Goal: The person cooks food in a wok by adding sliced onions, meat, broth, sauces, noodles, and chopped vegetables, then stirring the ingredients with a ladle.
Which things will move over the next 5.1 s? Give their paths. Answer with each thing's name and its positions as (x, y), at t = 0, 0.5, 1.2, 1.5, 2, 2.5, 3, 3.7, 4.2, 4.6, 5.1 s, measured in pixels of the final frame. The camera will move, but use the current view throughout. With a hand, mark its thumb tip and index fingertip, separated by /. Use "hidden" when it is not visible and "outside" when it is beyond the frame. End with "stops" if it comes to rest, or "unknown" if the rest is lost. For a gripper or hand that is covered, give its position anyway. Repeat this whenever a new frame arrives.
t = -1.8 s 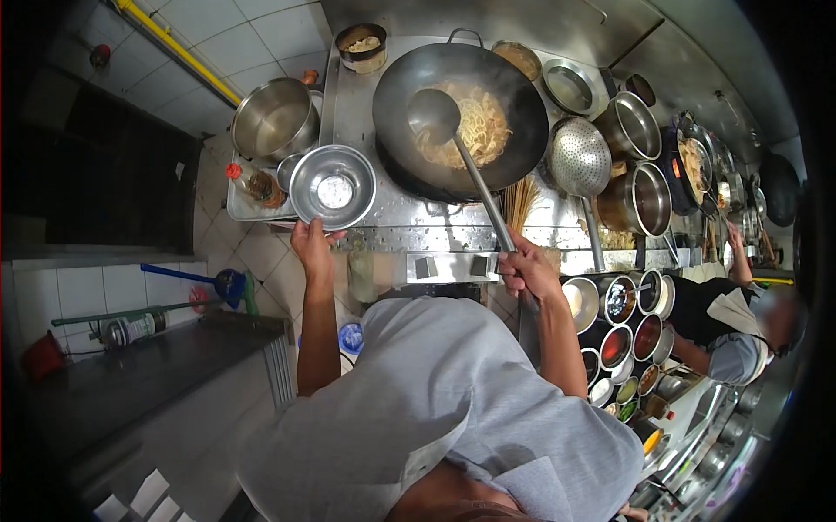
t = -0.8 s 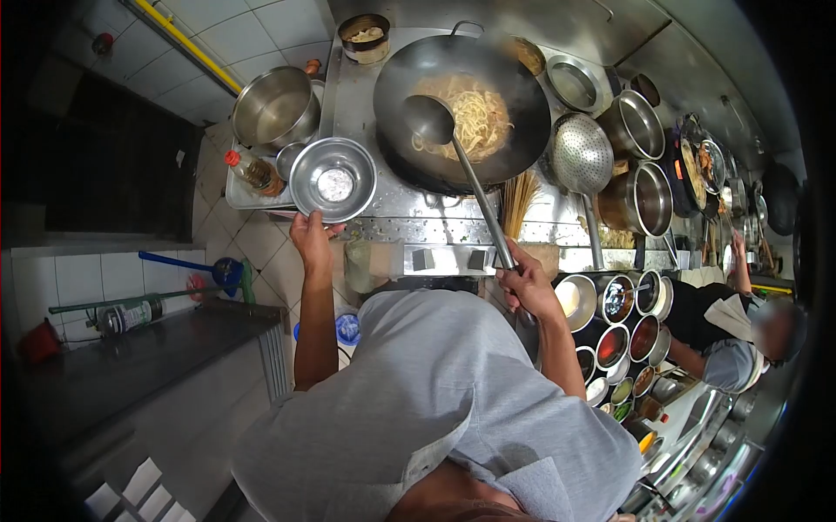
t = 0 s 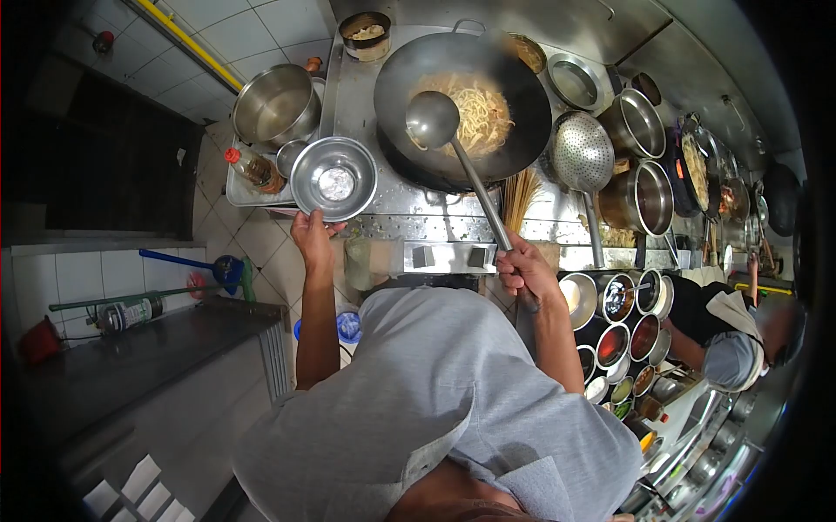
long-handled metal ladle: (465, 162) (473, 162) (458, 157) (471, 154) (466, 155) (463, 160) (451, 170) (506, 155) (483, 170) (532, 192) (620, 422)
steel bowl: (333, 179) (331, 180) (289, 179) (288, 184) (294, 185) (296, 184) (288, 184) (289, 185) (314, 168) (405, 143) (579, 383)
noodles: (475, 115) (475, 115) (475, 115) (475, 115) (475, 115) (475, 115) (475, 115) (450, 120) (467, 107) (471, 123) (471, 123)
left hand: (317, 207)/(320, 204) (316, 209)/(318, 203) (281, 210)/(283, 206) (281, 215)/(281, 210) (284, 216)/(287, 213) (287, 216)/(289, 214) (281, 216)/(282, 215) (280, 218)/(280, 212) (297, 199)/(298, 198) (363, 160)/(357, 161) (560, 349)/(561, 341)
right hand: (501, 253)/(495, 228) (510, 255)/(502, 228) (511, 284)/(510, 240) (507, 271)/(509, 232) (486, 244)/(486, 209) (491, 253)/(488, 220) (499, 276)/(491, 237) (528, 257)/(535, 224) (522, 282)/(523, 247) (518, 286)/(539, 257) (517, 461)/(551, 453)

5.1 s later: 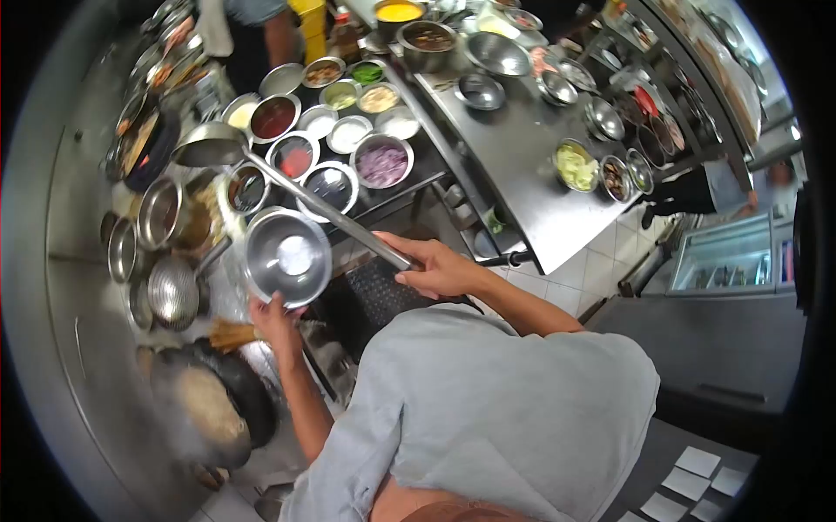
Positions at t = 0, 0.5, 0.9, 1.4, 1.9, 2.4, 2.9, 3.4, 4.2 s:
long-handled metal ladle: (282, 180) (511, 125) (524, 133) (442, 155) (211, 305) (182, 364) (186, 393) (183, 389) (182, 362)
steel bowl: (285, 258) (498, 109) stops
steel bowl: (575, 166) (575, 166) (580, 164) (480, 197) (247, 381) (190, 445) (176, 417) (174, 419) (183, 449)
chopped cabbage and carrots: (575, 166) (575, 166) (579, 165) (477, 200) (252, 378) (199, 435) (201, 403) stops
left hand: (277, 291)/(272, 294) (491, 146)/(493, 150) (564, 170)/(560, 172) (455, 209)/(454, 206) (250, 407)/(246, 402) (204, 464)/(199, 462) (184, 434)/(182, 432) (183, 440)/(183, 440) (198, 462)/(197, 463)
right hand: (402, 281)/(376, 233) (559, 240)/(554, 205) (567, 249)/(564, 213) (521, 253)/(508, 211) (328, 331)/(289, 303) (232, 362)/(214, 348) (222, 389)/(211, 387) (220, 382)/(204, 376) (233, 357)/(207, 350)

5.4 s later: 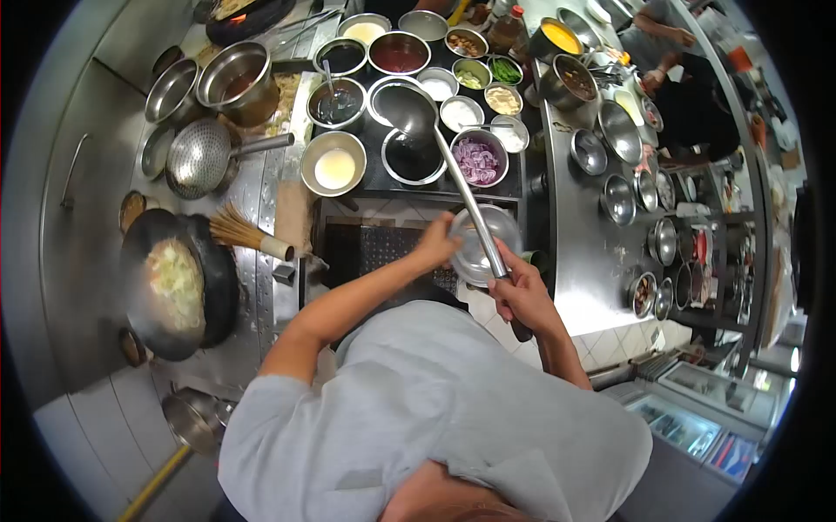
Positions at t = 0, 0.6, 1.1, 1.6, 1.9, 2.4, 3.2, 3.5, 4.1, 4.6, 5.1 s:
long-handled metal ladle: (455, 172) (485, 184) (500, 167) (480, 165) (460, 172) (191, 286) (160, 271) (151, 267) (175, 295) (170, 239) (176, 246)
steel bowl: (485, 245) (590, 236) (596, 234) (596, 234) (596, 234) hidden hidden hidden hidden hidden hidden
chopped cabbage and carrots: (174, 278) (174, 278) (174, 278) (174, 278) (174, 278) (174, 278) (174, 278) (174, 278) (162, 293) (162, 299) (170, 291)
left hand: (464, 240)/(459, 222) (573, 236)/(567, 229) (442, 248)/(443, 248) (379, 297)/(377, 297) (352, 330)/(350, 330) (340, 361)/(344, 365) (382, 370)/(385, 370) (385, 369)/(385, 369) (374, 379)/(377, 375) (337, 409)/(334, 406) (269, 388)/(265, 385)
right hand: (491, 286)/(491, 238) (536, 268)/(522, 234) (555, 259)/(539, 219) (541, 265)/(529, 225) (520, 279)/(512, 241) (297, 333)/(267, 293) (205, 258)/(188, 253) (190, 249)/(169, 245) (226, 245)/(195, 250) (211, 164)/(184, 186) (242, 233)/(217, 221)

